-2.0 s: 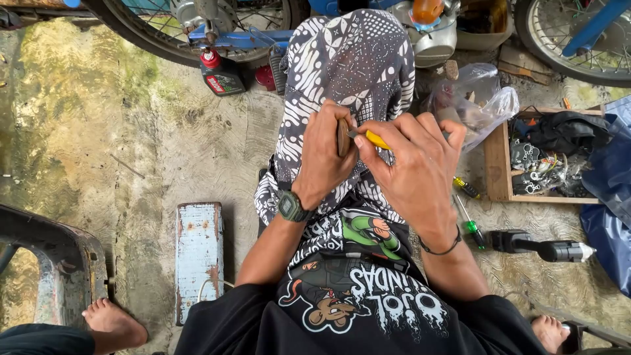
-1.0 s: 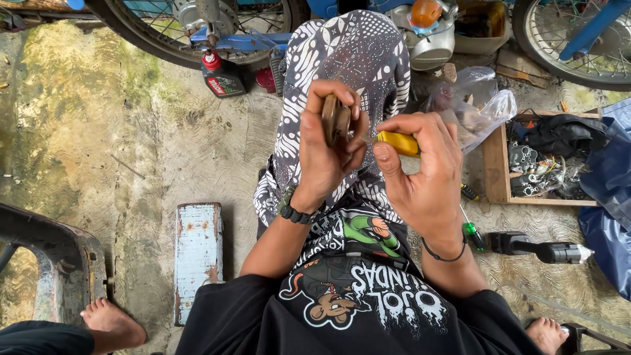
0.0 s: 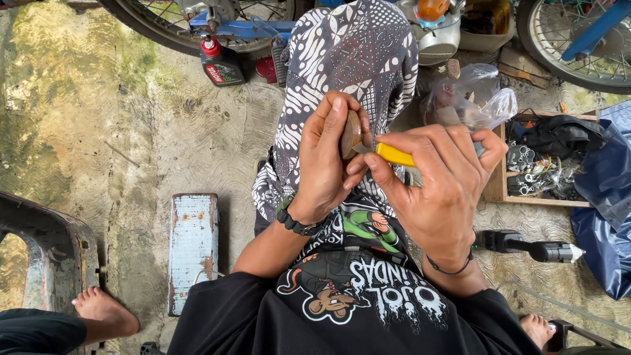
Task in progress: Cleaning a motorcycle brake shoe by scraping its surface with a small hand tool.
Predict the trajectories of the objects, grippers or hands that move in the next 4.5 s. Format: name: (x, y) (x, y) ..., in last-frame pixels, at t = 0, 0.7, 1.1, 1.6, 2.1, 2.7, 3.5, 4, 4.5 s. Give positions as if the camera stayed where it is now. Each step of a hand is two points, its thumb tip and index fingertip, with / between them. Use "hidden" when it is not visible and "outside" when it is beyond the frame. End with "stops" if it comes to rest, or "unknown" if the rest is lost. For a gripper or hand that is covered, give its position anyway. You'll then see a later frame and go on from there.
round brown brake pad: (350, 134) (339, 132) (336, 133) (336, 133) (335, 134) (339, 136) (335, 137) (337, 136) (333, 133)
left hand: (341, 101)/(359, 112) (322, 102)/(338, 112) (319, 102)/(333, 113) (319, 102)/(333, 112) (317, 103)/(330, 114) (321, 106)/(334, 117) (315, 106)/(330, 115) (314, 105)/(331, 115) (311, 102)/(328, 114)
right hand: (361, 153)/(382, 143) (353, 153)/(371, 149) (350, 151)/(371, 146) (351, 152)/(371, 144) (351, 151)/(374, 143) (353, 157)/(376, 149) (350, 153)/(374, 143) (352, 151)/(376, 143) (348, 156)/(374, 148)

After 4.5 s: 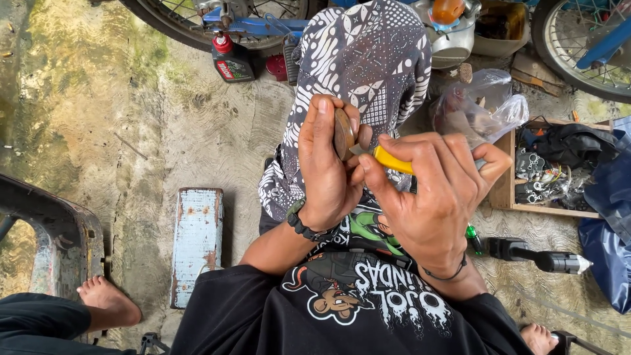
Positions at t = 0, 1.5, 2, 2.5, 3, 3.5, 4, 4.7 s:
round brown brake pad: (343, 134) (380, 126) (382, 132) (376, 128) (370, 126) (372, 130) (370, 131) (374, 137)
yellow utility knife: (394, 161) (424, 163) (428, 157) (424, 160) stops
left hand: (323, 103)/(339, 116) (370, 92)/(381, 114) (371, 101)/(382, 116) (363, 96)/(376, 112) (357, 92)/(368, 113) (359, 96)/(372, 115) (357, 99)/(367, 113) (358, 103)/(367, 119)
right hand: (358, 158)/(384, 151) (393, 153)/(412, 153) (396, 144)/(418, 146) (393, 149)/(414, 152) stops

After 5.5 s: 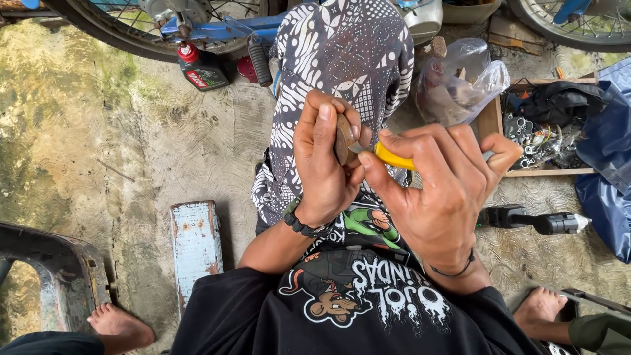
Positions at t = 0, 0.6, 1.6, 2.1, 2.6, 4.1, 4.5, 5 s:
round brown brake pad: (344, 139) (344, 140) (342, 139) (345, 143) (348, 147) (327, 132) stops
yellow utility knife: (395, 157) (396, 155) (394, 160) (395, 157) (401, 156) (379, 159) (379, 157) (374, 153)
left hand: (328, 107)/(339, 118) (328, 108)/(340, 118) (327, 106)/(339, 117) (329, 110)/(341, 119) (337, 112)/(346, 124) (305, 99)/(322, 114) (307, 96)/(320, 112) (305, 102)/(324, 110)
right hand: (359, 150)/(385, 149) (358, 147)/(385, 146) (360, 152)/(384, 152) (360, 151)/(384, 149) (365, 152)/(388, 149) (345, 155)/(371, 154) (344, 154)/(369, 152) (342, 148)/(366, 147)

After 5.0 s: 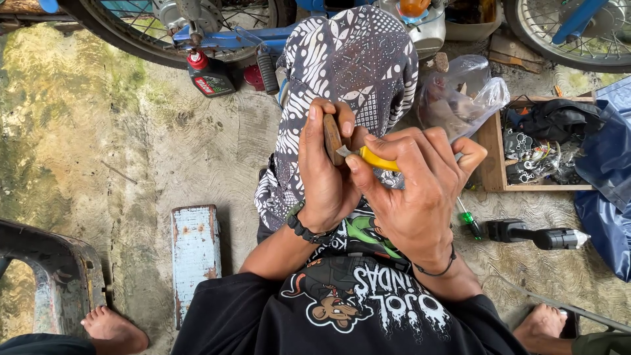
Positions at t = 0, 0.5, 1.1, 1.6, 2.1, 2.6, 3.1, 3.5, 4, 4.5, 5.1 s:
round brown brake pad: (332, 139) (339, 143) (333, 140) (332, 144) (324, 138) (332, 126) (359, 127) (431, 114) (433, 138) (425, 171) (413, 201)
yellow utility knife: (380, 160) (386, 160) (382, 168) (378, 163) (374, 166) (388, 163) (405, 159) (436, 155) (427, 166) (434, 191) (419, 221)
left hand: (314, 109)/(332, 118) (325, 110)/(338, 128) (318, 106)/(333, 120) (317, 111)/(332, 123) (308, 107)/(324, 119) (322, 124)/(325, 96) (341, 119)/(363, 96) (263, 126)/(274, 97) (261, 171)/(264, 173) (257, 210)/(259, 202) (257, 210)/(258, 200)
right hand: (349, 154)/(371, 154) (355, 153)/(375, 155) (351, 163)/(374, 165) (346, 159)/(367, 156) (344, 165)/(365, 161) (382, 172)/(371, 141) (369, 147)/(387, 126) (441, 126)/(435, 125) (435, 146)/(438, 146) (425, 181)/(430, 184) (407, 210)/(415, 209)

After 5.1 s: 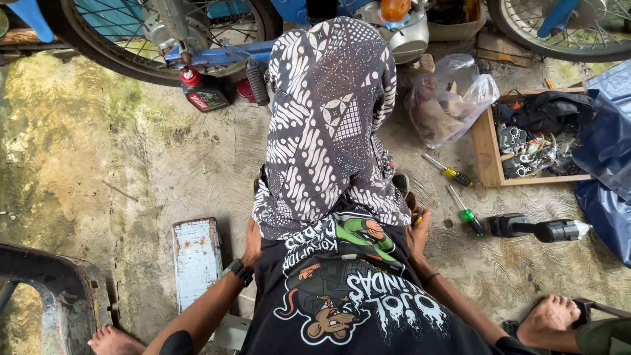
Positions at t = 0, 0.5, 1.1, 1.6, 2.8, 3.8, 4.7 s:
round brown brake pad: (410, 201) (413, 187) (413, 189) (416, 183) (346, 79) (319, 62) (324, 77)
yellow utility knife: (417, 221) (418, 207) (419, 205) (422, 202) (429, 78) (374, 39) (364, 96)
left hand: (257, 219)/(258, 209) (262, 217)/(260, 203) (268, 242)/(258, 224) (264, 224)/(263, 212) (373, 72)/(379, 31) (339, 61)/(334, 33) (343, 66)/(337, 55)
right hand: (405, 211)/(412, 210) (408, 192)/(426, 197) (415, 196)/(418, 199) (414, 189)/(432, 194) (401, 70)/(405, 50) (347, 49)/(355, 29) (334, 86)/(356, 86)

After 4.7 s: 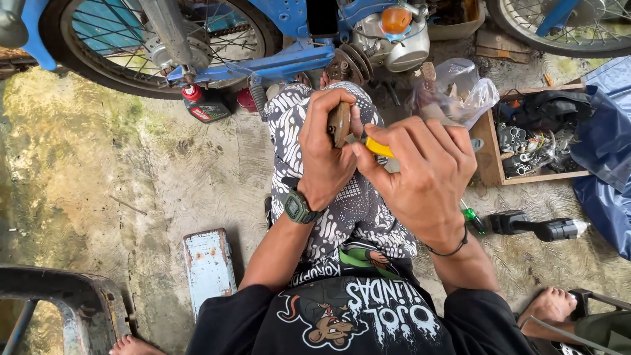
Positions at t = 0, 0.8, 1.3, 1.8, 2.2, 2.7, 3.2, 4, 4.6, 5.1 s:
yellow utility knife: (381, 148) (381, 150) (382, 144) (381, 148) (382, 143) (380, 150) (383, 141) (384, 116) (386, 145) (394, 153)
left hand: (358, 114)/(351, 102) (350, 108)/(348, 99) (355, 112)/(349, 102) (360, 121)/(349, 101) (355, 111)/(349, 99) (346, 107)/(344, 97) (350, 105)/(339, 87) (357, 119)/(342, 94) (359, 117)/(347, 112) (362, 121)/(351, 123)
right hand: (352, 141)/(372, 135) (353, 142)/(372, 139) (356, 131)/(370, 132) (355, 137)/(370, 135) (357, 130)/(371, 131) (353, 141)/(368, 140) (357, 132)/(372, 130) (385, 116)/(375, 108) (392, 132)/(380, 123) (386, 145)/(377, 138)

